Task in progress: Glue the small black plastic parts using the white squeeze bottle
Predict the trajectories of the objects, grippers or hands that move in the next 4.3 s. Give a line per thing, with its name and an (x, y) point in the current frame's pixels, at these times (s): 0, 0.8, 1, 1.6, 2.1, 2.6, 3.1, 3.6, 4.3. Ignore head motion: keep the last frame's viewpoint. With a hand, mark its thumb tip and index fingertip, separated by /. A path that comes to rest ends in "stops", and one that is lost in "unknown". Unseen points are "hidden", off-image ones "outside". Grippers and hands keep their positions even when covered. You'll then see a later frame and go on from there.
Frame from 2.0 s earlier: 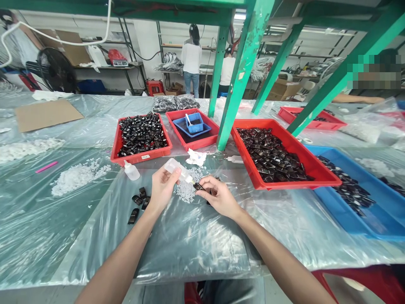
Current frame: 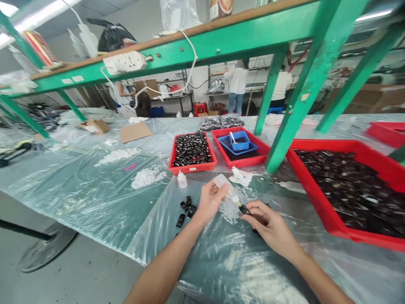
right hand: (241, 214)/(245, 211) (240, 216)/(245, 212) (240, 216)/(245, 212) (240, 216)/(245, 212) (249, 208)/(242, 205) (243, 214)/(247, 208) stops

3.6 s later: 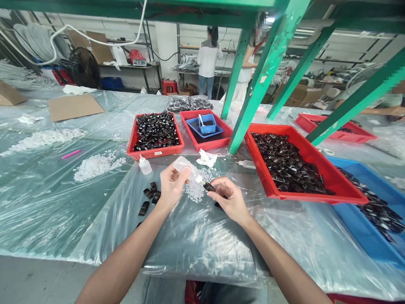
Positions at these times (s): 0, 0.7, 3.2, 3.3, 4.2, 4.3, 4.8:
white squeeze glue bottle: (186, 168) (186, 168) hidden (177, 161) (141, 150) (148, 152) (163, 155)
small black plastic part: (144, 208) (144, 208) (144, 208) (144, 208) (144, 208) (144, 208) (169, 201)

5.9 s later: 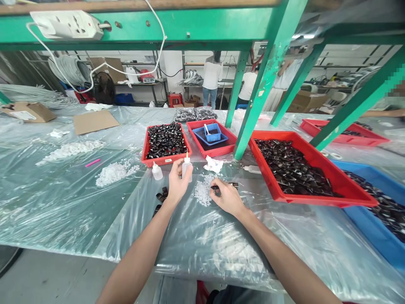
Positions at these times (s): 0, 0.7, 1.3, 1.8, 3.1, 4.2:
small black plastic part: (215, 187) (216, 184) (225, 172) (219, 174) (209, 185) (207, 186)
left hand: (191, 166)/(187, 162) (194, 166)/(187, 164) (183, 161)/(187, 168) (185, 160)/(186, 165) (194, 165)/(194, 173) (195, 166)/(193, 174)
right hand: (213, 190)/(211, 189) (211, 188)/(211, 184) (225, 174)/(223, 172) (219, 176)/(220, 176) (208, 187)/(208, 186) (205, 190)/(207, 188)

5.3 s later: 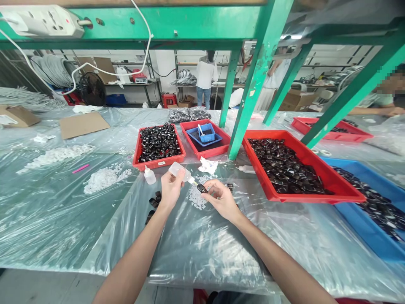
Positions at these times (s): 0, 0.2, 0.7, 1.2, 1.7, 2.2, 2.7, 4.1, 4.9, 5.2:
white squeeze glue bottle: (180, 172) (180, 172) (180, 173) (179, 172) (179, 169) (173, 166) (149, 160) (154, 161) (156, 161) (157, 162)
small black plastic part: (202, 188) (202, 188) (203, 189) (203, 188) (214, 180) (229, 185) hidden hidden hidden hidden
small black plastic part: hidden hidden hidden hidden hidden hidden hidden (176, 214) (208, 184) (206, 183)
left hand: (185, 168)/(185, 176) (184, 168)/(186, 176) (184, 168)/(186, 176) (183, 167)/(186, 174) (181, 165)/(185, 171) (170, 161)/(177, 166) (142, 157)/(151, 157) (148, 155)/(158, 159) (150, 157)/(159, 160) (151, 157)/(159, 160)
right hand: (200, 193)/(204, 188) (201, 193)/(203, 188) (203, 193)/(204, 189) (203, 193)/(204, 188) (214, 184)/(213, 178) (226, 185)/(224, 183) (173, 201)/(163, 198) (178, 216)/(169, 215) (198, 182)/(203, 184) (208, 184)/(201, 178)

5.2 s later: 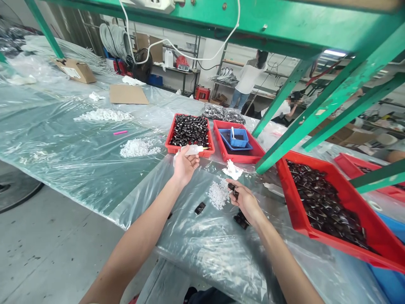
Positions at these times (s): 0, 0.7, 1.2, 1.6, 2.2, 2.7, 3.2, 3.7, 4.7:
white squeeze glue bottle: (193, 150) (192, 150) (196, 152) (210, 162) (212, 164) (218, 168) (218, 170) stops
small black plastic part: (232, 187) (228, 187) (235, 189) (245, 193) (244, 188) (236, 189) (235, 190) (228, 192) (231, 192)
small black plastic part: (235, 194) (234, 193) (242, 198) (250, 203) (249, 203) (248, 203) (246, 203) stops
left hand: (189, 144)/(195, 150) (189, 144)/(195, 149) (195, 147)/(199, 153) (210, 156)/(212, 162) (213, 160)/(214, 166) (223, 167)/(221, 173) (226, 170)/(220, 174) (227, 170)/(219, 175) (226, 173)/(221, 175)
right hand: (234, 189)/(227, 181) (231, 187)/(226, 180) (237, 187)/(233, 190) (251, 187)/(248, 204) (249, 189)/(243, 198) (240, 193)/(236, 197) (238, 194)/(234, 196) (233, 197)/(228, 199) (235, 197)/(231, 199)

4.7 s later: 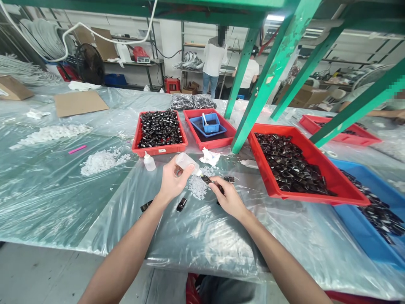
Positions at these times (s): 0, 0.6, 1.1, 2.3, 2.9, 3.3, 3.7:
small black plastic part: (220, 188) (221, 189) (225, 187) (227, 182) (218, 181) (218, 178) (212, 178)
left hand: (193, 164)/(190, 167) (194, 166)/(191, 167) (195, 163)/(192, 166) (188, 156)/(189, 166) stops
right hand: (210, 183)/(208, 186) (211, 182)/(208, 185) (215, 181)/(212, 183) (227, 175)/(223, 171) (216, 182)/(216, 178) (220, 175)/(223, 181) (212, 183)/(212, 179)

